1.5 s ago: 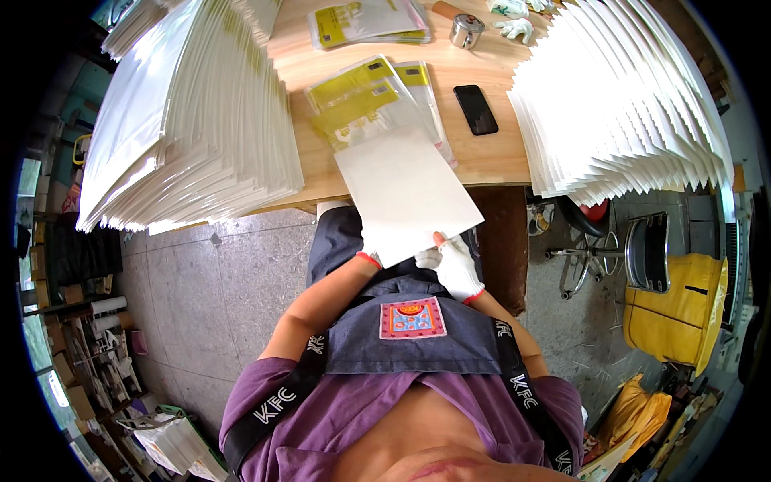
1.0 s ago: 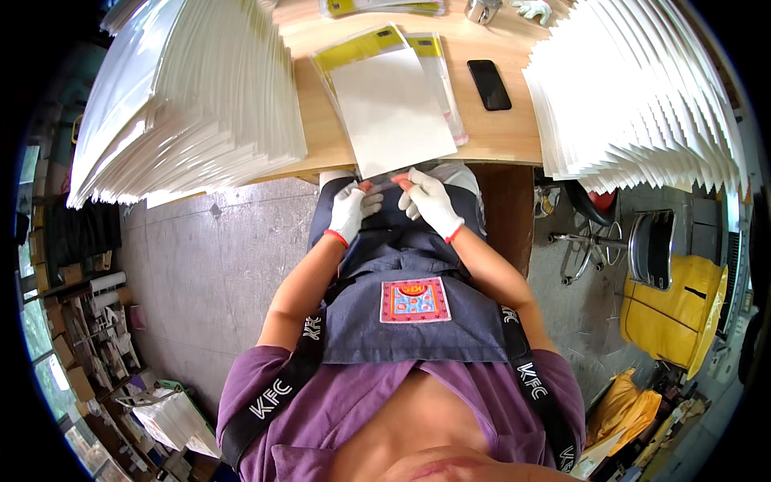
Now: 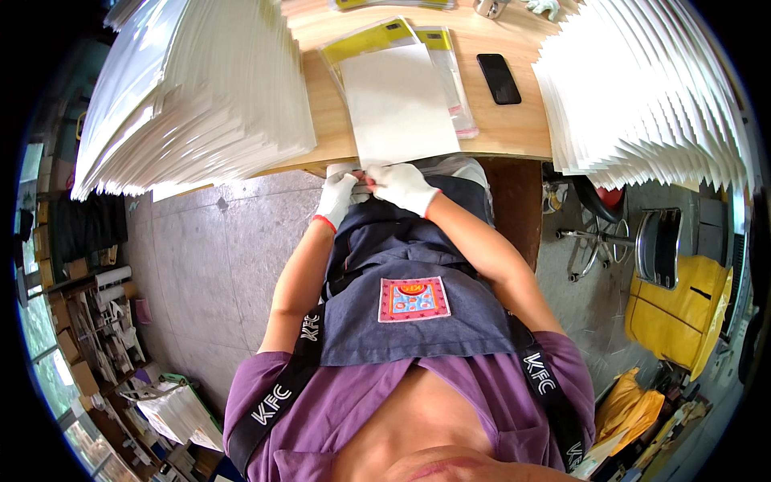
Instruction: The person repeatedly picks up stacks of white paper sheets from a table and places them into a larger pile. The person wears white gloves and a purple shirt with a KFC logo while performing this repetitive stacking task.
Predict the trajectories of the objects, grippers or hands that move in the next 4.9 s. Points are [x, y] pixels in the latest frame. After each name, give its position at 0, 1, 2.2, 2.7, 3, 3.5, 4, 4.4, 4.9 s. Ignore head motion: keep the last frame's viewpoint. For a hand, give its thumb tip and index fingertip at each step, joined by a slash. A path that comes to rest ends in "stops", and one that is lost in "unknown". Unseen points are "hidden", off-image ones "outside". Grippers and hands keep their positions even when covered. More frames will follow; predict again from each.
white paper sheet: [398, 104] [393, 110] [384, 109] [108, 34] [158, 46] [145, 44] stops
white paper sheet: hidden hidden hidden hidden hidden hidden hidden [729, 119] [642, 99]
clear plastic sleeve: [398, 106] [393, 114] [384, 109] [108, 34] [158, 46] [145, 44] stops
left hand: [354, 178]/[362, 175] [351, 180]/[358, 182] [348, 148]/[346, 140] [45, 197]/[45, 163] [92, 175]/[86, 155] [280, 191]/[285, 182] [321, 176]/[327, 169] [360, 151]/[359, 141] [375, 125]/[375, 113]
right hand: [379, 185]/[382, 181] [542, 218]/[547, 218] [445, 157]/[440, 169] [201, 19]/[224, 45] [226, 13]/[245, 50] unknown

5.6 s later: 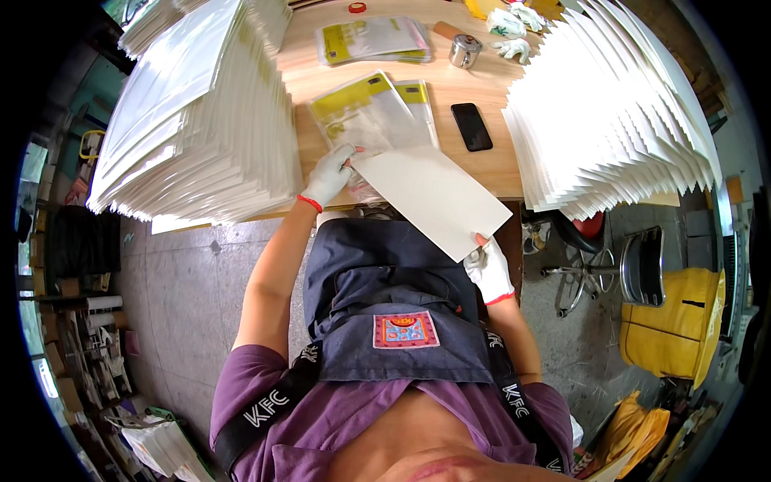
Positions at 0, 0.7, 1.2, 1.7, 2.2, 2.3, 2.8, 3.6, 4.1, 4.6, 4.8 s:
white paper sheet: [434, 196] [421, 194] [388, 151] [385, 150] [380, 156] [379, 156] [371, 166] [183, 22] [185, 71] [171, 96] [155, 90]
clear plastic sleeve: [367, 124] [367, 137] [385, 151] [385, 153] [380, 160] [379, 160] [371, 166] [182, 23] [185, 71] [171, 96] [155, 90]
left hand: [344, 168]/[357, 156] [360, 180]/[379, 165] [391, 225]/[397, 219] [357, 224]/[365, 224] [346, 227]/[346, 225] [345, 225]/[344, 219] [339, 223]/[336, 217] [100, 159]/[93, 133] [106, 160]/[116, 149] [86, 200]/[112, 170] [99, 215]/[96, 189]
right hand: [479, 235]/[476, 230] [467, 237]/[458, 230] [422, 212]/[411, 204] [372, 228]/[372, 218] [509, 290]/[511, 288] [494, 291]/[501, 288] [425, 203]/[433, 202] [307, 46]/[317, 73] outside outside outside

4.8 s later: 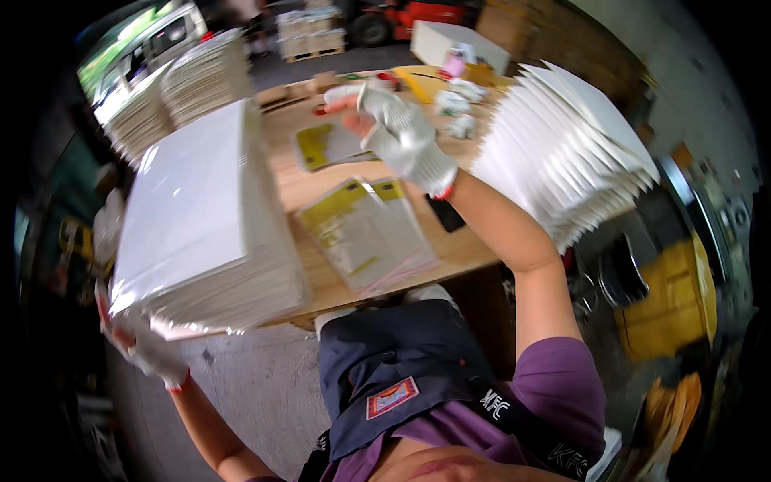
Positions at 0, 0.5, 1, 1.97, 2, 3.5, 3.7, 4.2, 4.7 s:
white paper sheet: hidden [593, 102] [610, 116] [449, 281] [440, 300] [400, 266] [385, 246] [384, 247] [383, 255]
clear plastic sleeve: hidden [369, 239] [369, 239] [351, 225] [357, 227] [387, 251] [386, 246] [387, 250] [386, 258]
left hand: [118, 321]/[107, 293] [312, 337]/[301, 323] [365, 321]/[357, 304] [343, 276]/[345, 265] [342, 276]/[345, 265] [412, 315]/[414, 310] [396, 313]/[398, 308] [367, 313]/[373, 313] [361, 323]/[361, 322]
right hand: [356, 118]/[340, 110] [613, 139]/[610, 126] [654, 160]/[658, 150] [518, 274]/[507, 270] [507, 280]/[497, 276] [439, 311]/[430, 309] [424, 300]/[411, 296] [381, 315]/[382, 310] [507, 353]/[507, 346]

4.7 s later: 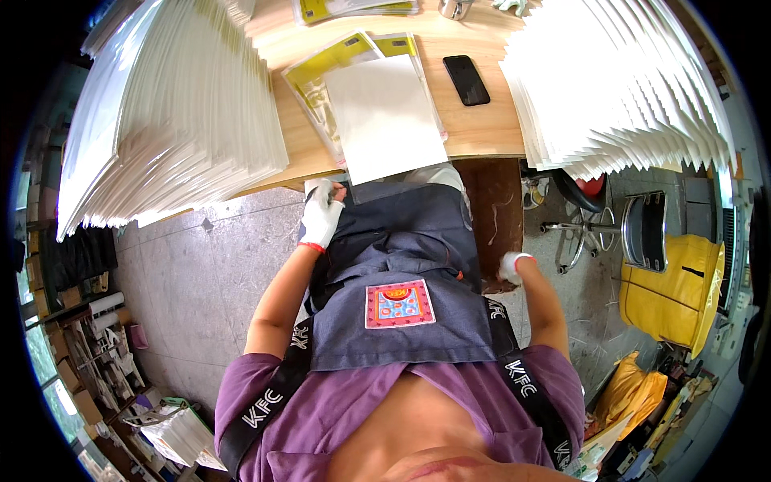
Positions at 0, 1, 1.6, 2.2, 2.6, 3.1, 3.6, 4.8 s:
white paper sheet: [383, 118] [365, 121] [94, 108] [97, 99] stops
white paper sheet: hidden hidden hidden hidden hidden [693, 65] [562, 93] [427, 162]
clear plastic sleeve: [383, 122] [365, 121] [93, 109] [97, 99] stops
left hand: [344, 194]/[344, 192] [335, 179]/[330, 162] [63, 211]/[64, 182] [189, 223]/[185, 210] [244, 205]/[239, 192] [330, 173]/[327, 161] [345, 142]/[345, 130] [341, 151]/[347, 130]
right hand: [506, 261]/[508, 253] [427, 169]/[429, 179] [153, 78]/[167, 98] [701, 65]/[699, 63] unknown

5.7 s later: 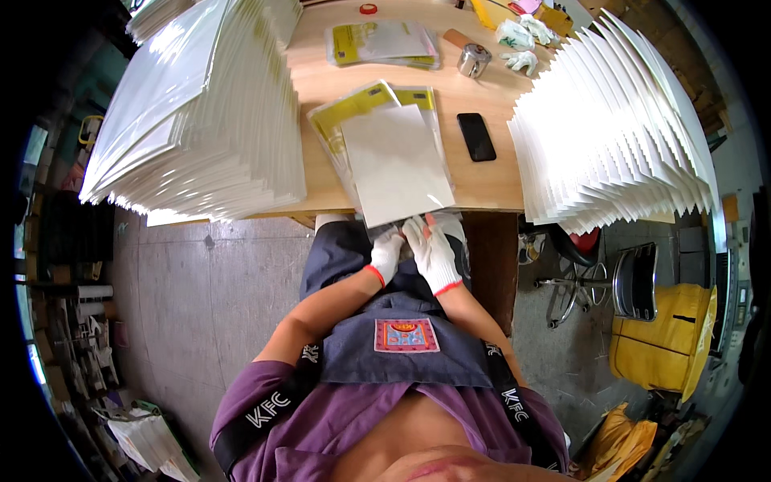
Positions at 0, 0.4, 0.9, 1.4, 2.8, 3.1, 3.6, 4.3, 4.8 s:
white paper sheet: [396, 163] [390, 161] [384, 168] [386, 168] [144, 88] [157, 81] [177, 81] [148, 90] [148, 90]
clear plastic sleeve: [394, 160] [389, 164] [384, 171] [386, 172] [143, 88] [156, 82] [177, 81] [148, 90] [148, 90]
left hand: [403, 235]/[407, 228] [360, 232]/[367, 232] [347, 234]/[353, 236] [355, 235]/[352, 230] [83, 185]/[89, 162] [88, 178]/[101, 157] [84, 192]/[101, 159] [192, 245]/[186, 227] [288, 223]/[284, 207]
right hand: [435, 224]/[424, 216] [383, 236]/[381, 231] [504, 231]/[502, 235] [440, 232]/[441, 215] [210, 74]/[232, 89] outside outside [690, 101]/[689, 95] [706, 123]/[705, 110]

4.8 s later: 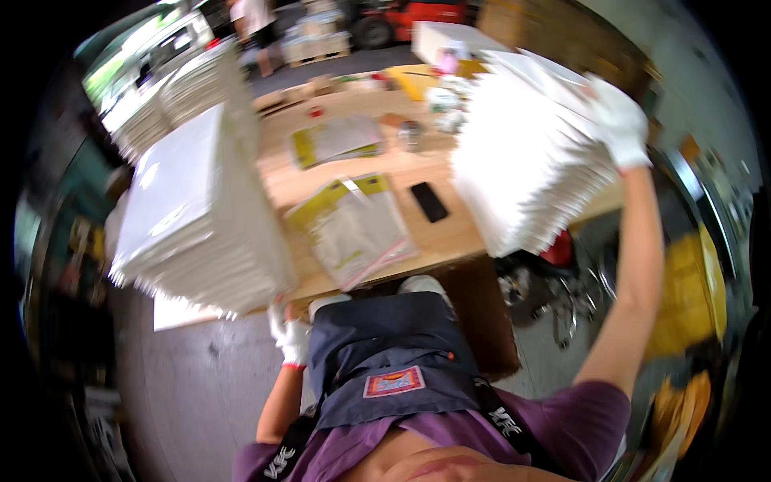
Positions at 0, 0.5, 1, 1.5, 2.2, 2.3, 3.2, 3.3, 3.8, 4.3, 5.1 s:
white paper sheet: [560, 78] [566, 94] [553, 118] [414, 280] [407, 275] [405, 277] [353, 247] [353, 245] [340, 250] [339, 255] [335, 268]
clear plastic sleeve: [347, 231] [347, 231] [342, 229] [339, 228] [341, 225] [345, 229] [352, 247] [353, 247] [340, 252] [340, 257] [335, 268]
left hand: [289, 308]/[282, 296] [353, 272]/[347, 259] [346, 267]/[346, 259] [331, 272]/[335, 262] [340, 268]/[339, 257] [350, 268]/[340, 258] [371, 311]/[376, 307] [358, 313]/[361, 309] [345, 315]/[352, 313] [335, 318]/[341, 320] [322, 319]/[316, 315]
right hand: [590, 93]/[588, 84] [653, 164]/[642, 172] [623, 187]/[614, 175] [466, 287]/[459, 281] [453, 295]/[449, 294] [454, 298]/[447, 298] [393, 291]/[381, 290] [380, 296]/[374, 291] [354, 310]/[356, 303] [494, 280]/[500, 280] [389, 279]/[396, 276]

